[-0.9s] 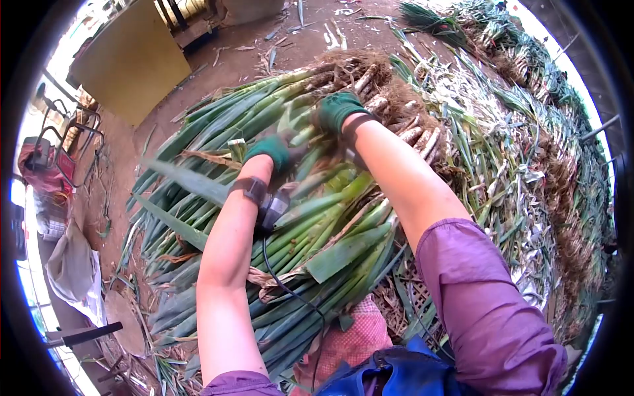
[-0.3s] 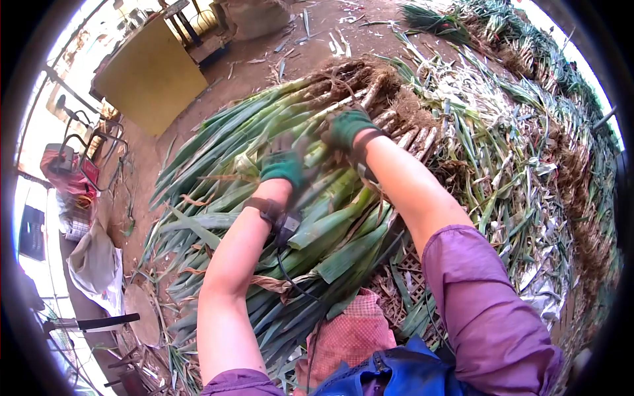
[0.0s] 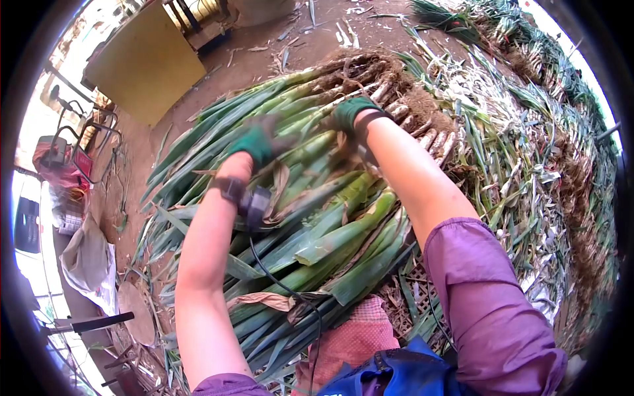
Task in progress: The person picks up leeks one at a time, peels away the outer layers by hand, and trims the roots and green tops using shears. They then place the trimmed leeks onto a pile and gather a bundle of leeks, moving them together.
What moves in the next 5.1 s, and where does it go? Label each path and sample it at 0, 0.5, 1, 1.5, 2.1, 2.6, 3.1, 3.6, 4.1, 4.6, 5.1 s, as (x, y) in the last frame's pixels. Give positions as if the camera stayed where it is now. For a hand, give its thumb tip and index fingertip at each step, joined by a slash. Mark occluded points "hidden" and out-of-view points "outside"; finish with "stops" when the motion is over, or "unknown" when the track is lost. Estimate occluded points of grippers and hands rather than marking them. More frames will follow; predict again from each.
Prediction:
bundle of unpeeled leeks: (322, 188) (331, 199) (369, 251) (393, 267) (404, 335) stops
metal trimming tool: hidden hidden hidden (448, 365) (440, 377) outside (483, 383) (467, 380) (457, 386) outside outside
single long leek: hidden hidden hidden hidden hidden hidden hidden (424, 319) (463, 380) (437, 382) (436, 387)
left hand: (297, 136)/(277, 114) (304, 166)/(289, 153) (380, 283)/(366, 268) (392, 290)/(378, 262) outside/(411, 380) (415, 393)/(411, 374) (416, 358)/(424, 345) (427, 322)/(422, 316) (458, 393)/(456, 378) (444, 387)/(431, 380) (451, 384)/(442, 378)
right hand: (323, 127)/(336, 121) (341, 135)/(351, 129) (420, 240)/(421, 230) (467, 346)/(475, 333) (424, 389)/(452, 366) outside (481, 381)/(475, 379) (453, 389)/(452, 385) (447, 392)/(444, 388) outside outside

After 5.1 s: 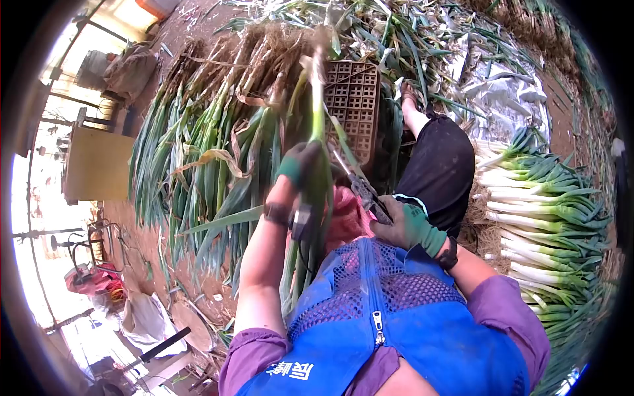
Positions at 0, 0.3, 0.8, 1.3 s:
metal trimming tool: (364, 191) (365, 195) (363, 179) (354, 158)
single long leek: (316, 158) (327, 166) (327, 162) (325, 153)
left hand: (318, 141)/(321, 149) (327, 154)/(328, 160) (318, 151)/(322, 161) (337, 159)/(319, 151)
right hand: (374, 225)/(379, 202) (376, 231)/(382, 206) (369, 205)/(375, 186) (355, 175)/(364, 163)

